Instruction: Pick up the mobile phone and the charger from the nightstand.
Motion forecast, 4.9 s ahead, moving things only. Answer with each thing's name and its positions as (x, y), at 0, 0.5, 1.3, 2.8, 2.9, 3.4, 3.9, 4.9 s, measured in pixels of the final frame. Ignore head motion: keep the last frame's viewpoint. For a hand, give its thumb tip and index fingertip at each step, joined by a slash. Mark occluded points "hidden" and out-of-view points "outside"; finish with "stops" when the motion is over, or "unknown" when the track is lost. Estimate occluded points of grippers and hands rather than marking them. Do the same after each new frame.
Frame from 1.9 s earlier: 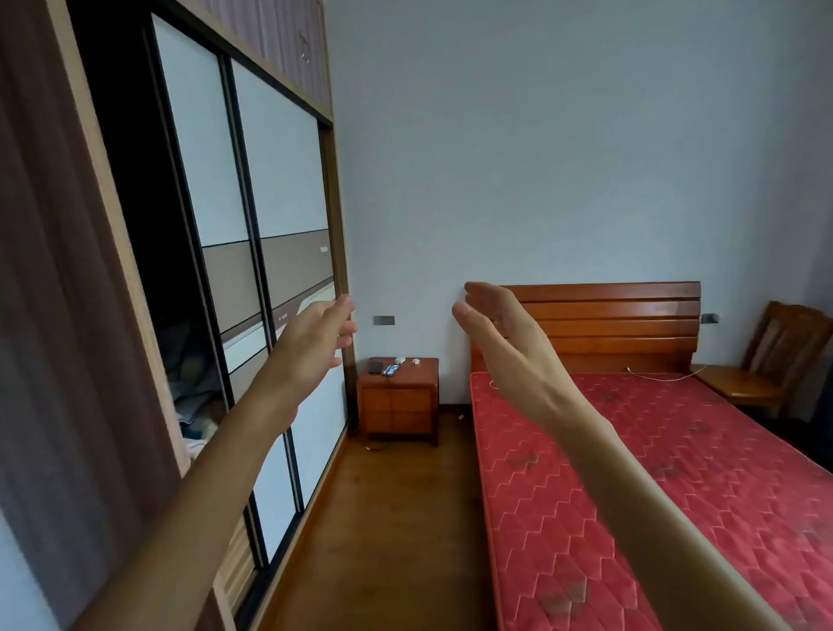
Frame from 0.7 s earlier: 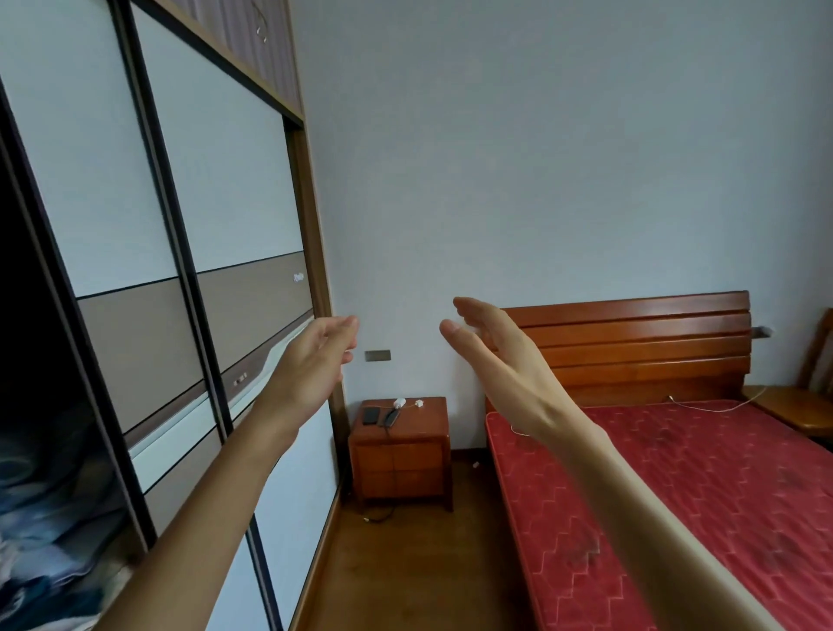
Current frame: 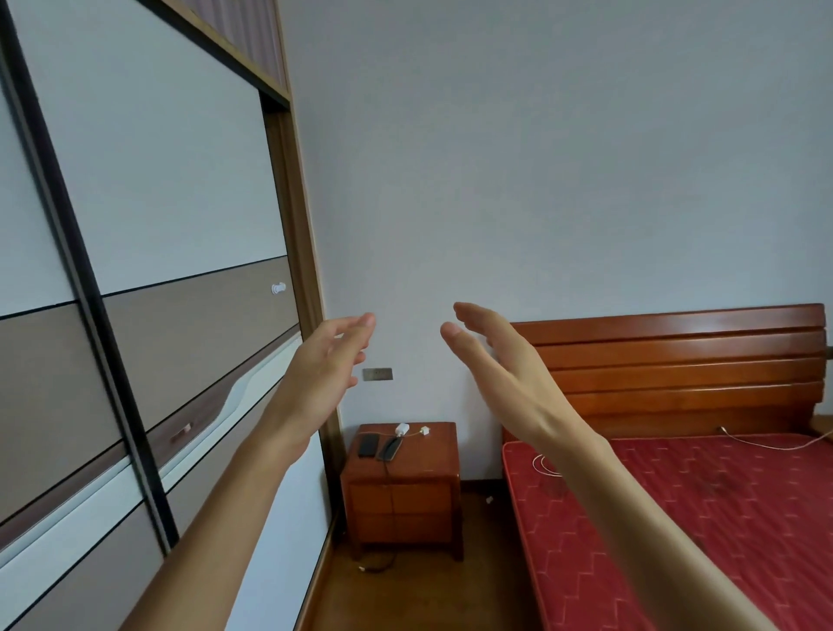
left hand: (364, 312)/(370, 318) (315, 273)/(326, 280) (370, 257)/(376, 260) (382, 282)/(386, 286) (384, 292)/(388, 296) (388, 340)/(390, 347) (392, 407)/(393, 415) (390, 419)/(390, 418)
right hand: (453, 323)/(457, 296) (372, 274)/(384, 260) (411, 255)/(414, 250) (401, 278)/(402, 278) (403, 286)/(404, 287) (402, 334)/(402, 338) (398, 400)/(396, 404) (398, 432)/(390, 419)

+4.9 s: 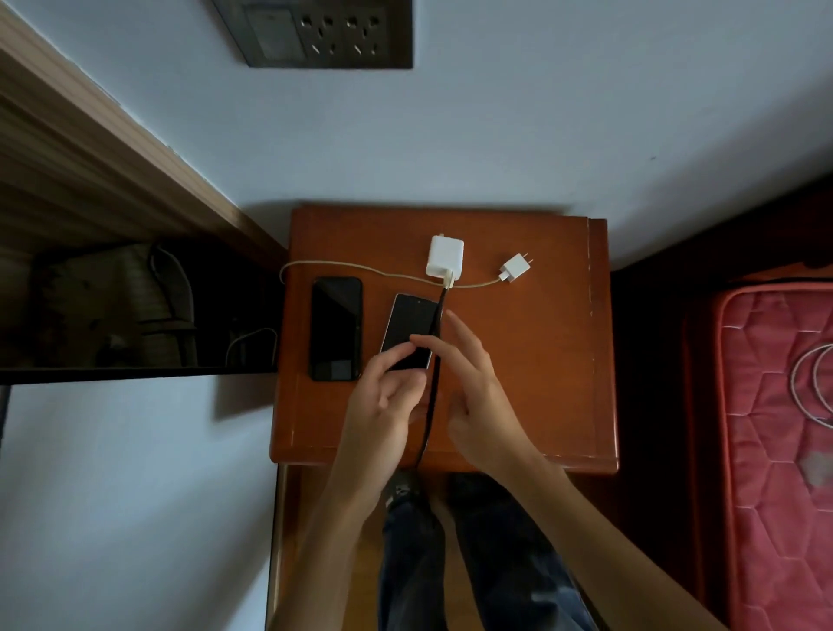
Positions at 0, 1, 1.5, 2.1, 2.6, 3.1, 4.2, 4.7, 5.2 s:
smartphone in gray patterned case: (407, 336) (407, 336) (407, 336) (407, 336) (407, 336) (407, 336) (405, 342) (404, 315) hidden
white charger with black cable: (445, 256) (455, 420) (522, 543) (577, 422) (556, 386) (547, 411) (507, 409) (530, 402) (555, 343)
right hand: (456, 404)/(414, 337) (490, 467)/(417, 478) unknown

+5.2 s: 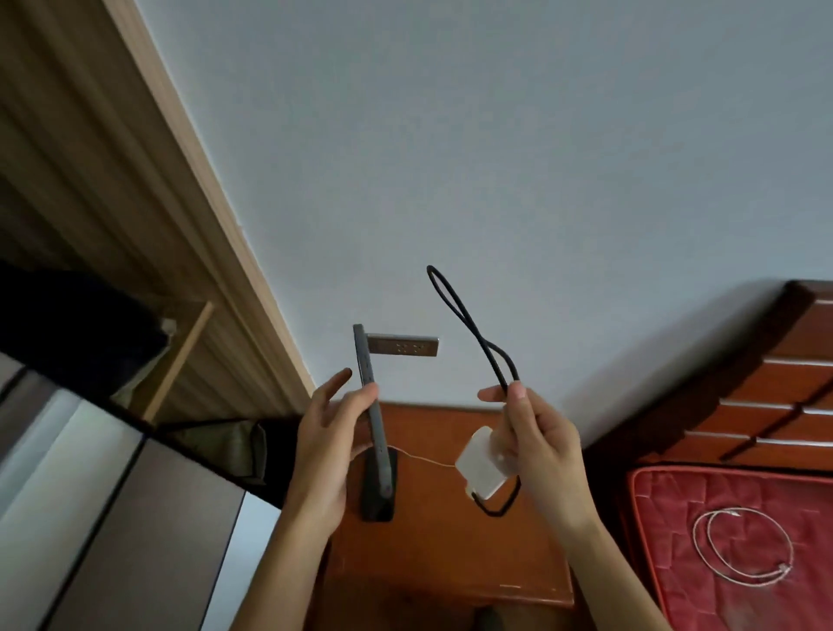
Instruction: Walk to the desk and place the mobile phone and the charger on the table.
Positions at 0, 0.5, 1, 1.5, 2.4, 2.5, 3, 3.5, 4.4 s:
smartphone in gray patterned case: (372, 410) (359, 400) outside hidden hidden hidden hidden hidden hidden
white charger with black cable: (483, 463) (581, 469) (746, 626) hidden hidden hidden hidden hidden hidden
left hand: (381, 389)/(359, 368) (340, 359)/(321, 326) outside unknown
right hand: (520, 382)/(482, 405) (588, 304)/(544, 369) (660, 400)/(641, 560) unknown

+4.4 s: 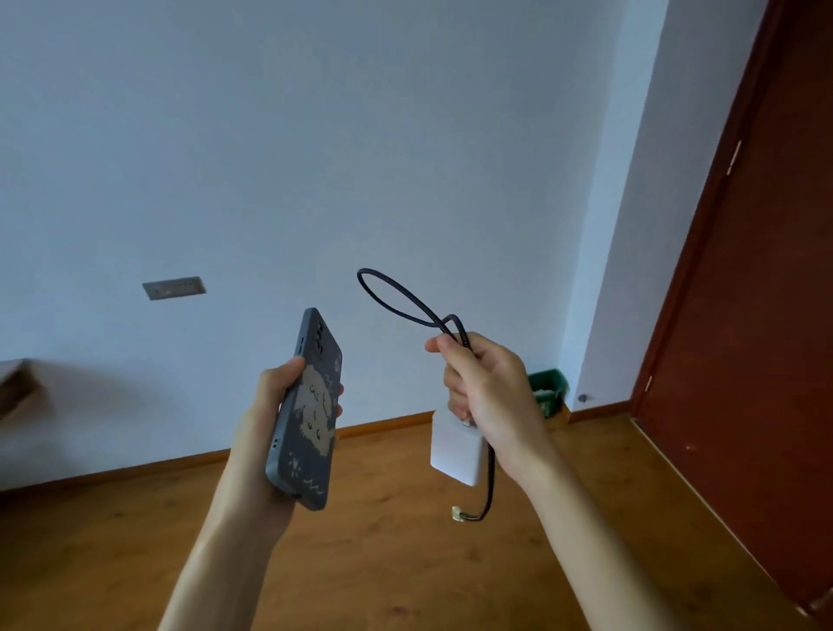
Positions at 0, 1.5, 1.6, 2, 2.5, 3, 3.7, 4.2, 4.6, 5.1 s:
smartphone in gray patterned case: (307, 409) hidden (17, 242) outside outside outside outside outside outside outside
white charger with black cable: (457, 448) (148, 276) (115, 276) (14, 291) outside outside outside outside outside outside
right hand: (442, 339)/(425, 354) (119, 239)/(110, 252) (82, 241)/(76, 253) outside outside outside outside outside outside outside

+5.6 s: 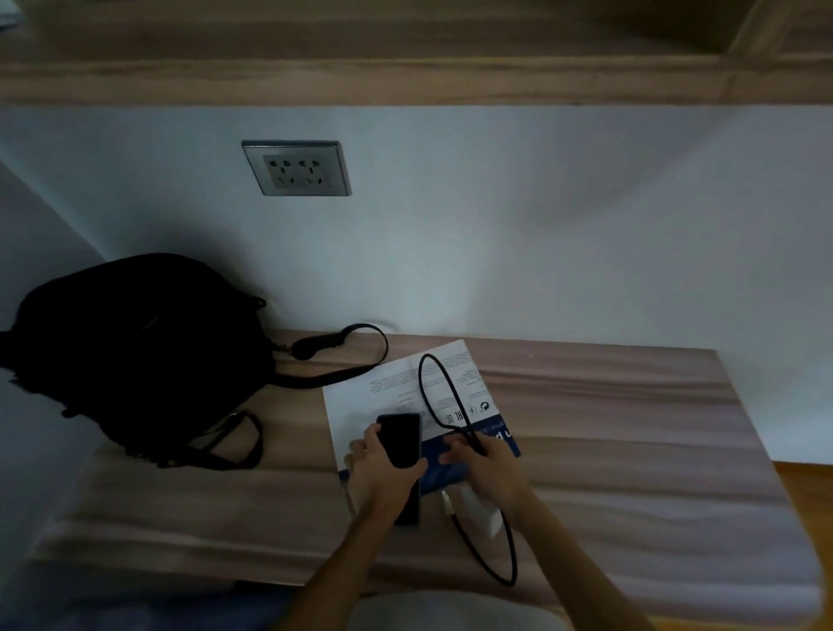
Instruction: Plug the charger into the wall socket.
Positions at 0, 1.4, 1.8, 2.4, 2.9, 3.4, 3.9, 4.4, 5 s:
smartphone in gray patterned case: (398, 468) (359, 435) stops
white charger with black cable: (480, 509) (301, 331) (267, 263) (278, 203) (270, 191) (277, 201) (277, 204) (265, 183) (263, 187)
left hand: (426, 461)/(377, 427) (305, 321)/(303, 349) (270, 237)/(273, 262) (264, 195)/(274, 206) (265, 181)/(263, 196) (269, 190)/(270, 201) (270, 196)/(265, 196) (256, 168)/(259, 192) (261, 160)/(260, 187)
right hand: (453, 444)/(444, 445) (421, 374)/(457, 385) (254, 311)/(275, 258) (264, 230)/(285, 209) (261, 211)/(290, 194) (273, 226)/(295, 206) (271, 228)/(294, 204) (251, 187)/(284, 195) (247, 178)/(270, 193)

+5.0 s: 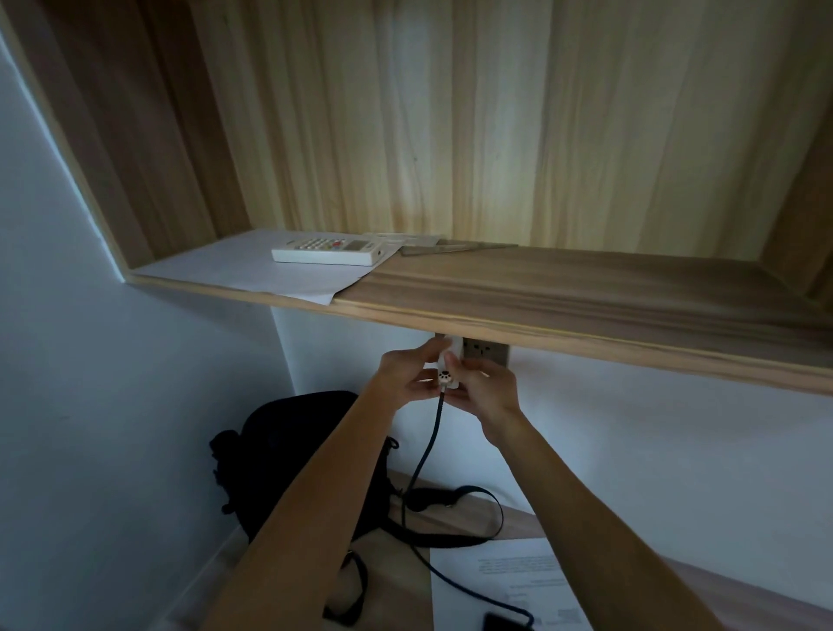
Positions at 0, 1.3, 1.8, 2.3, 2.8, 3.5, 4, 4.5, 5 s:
white charger with black cable: (449, 362) (450, 374) (449, 366) (451, 354) (450, 355) (453, 348) (455, 345) (454, 347) (454, 338)
left hand: (455, 344)/(443, 360) (443, 367)/(447, 368) (450, 358)/(446, 366) (454, 337)/(445, 355) (447, 338)/(440, 355) (454, 331)/(444, 348) (459, 336)/(445, 348) (446, 336)/(448, 360) (424, 489)/(431, 509)
right hand: (444, 356)/(451, 366) (440, 392)/(458, 376) (439, 379)/(455, 371) (444, 342)/(446, 359) (439, 344)/(444, 353) (441, 343)/(447, 352) (450, 373)/(447, 357) (452, 375)/(455, 362) (467, 533)/(467, 546)

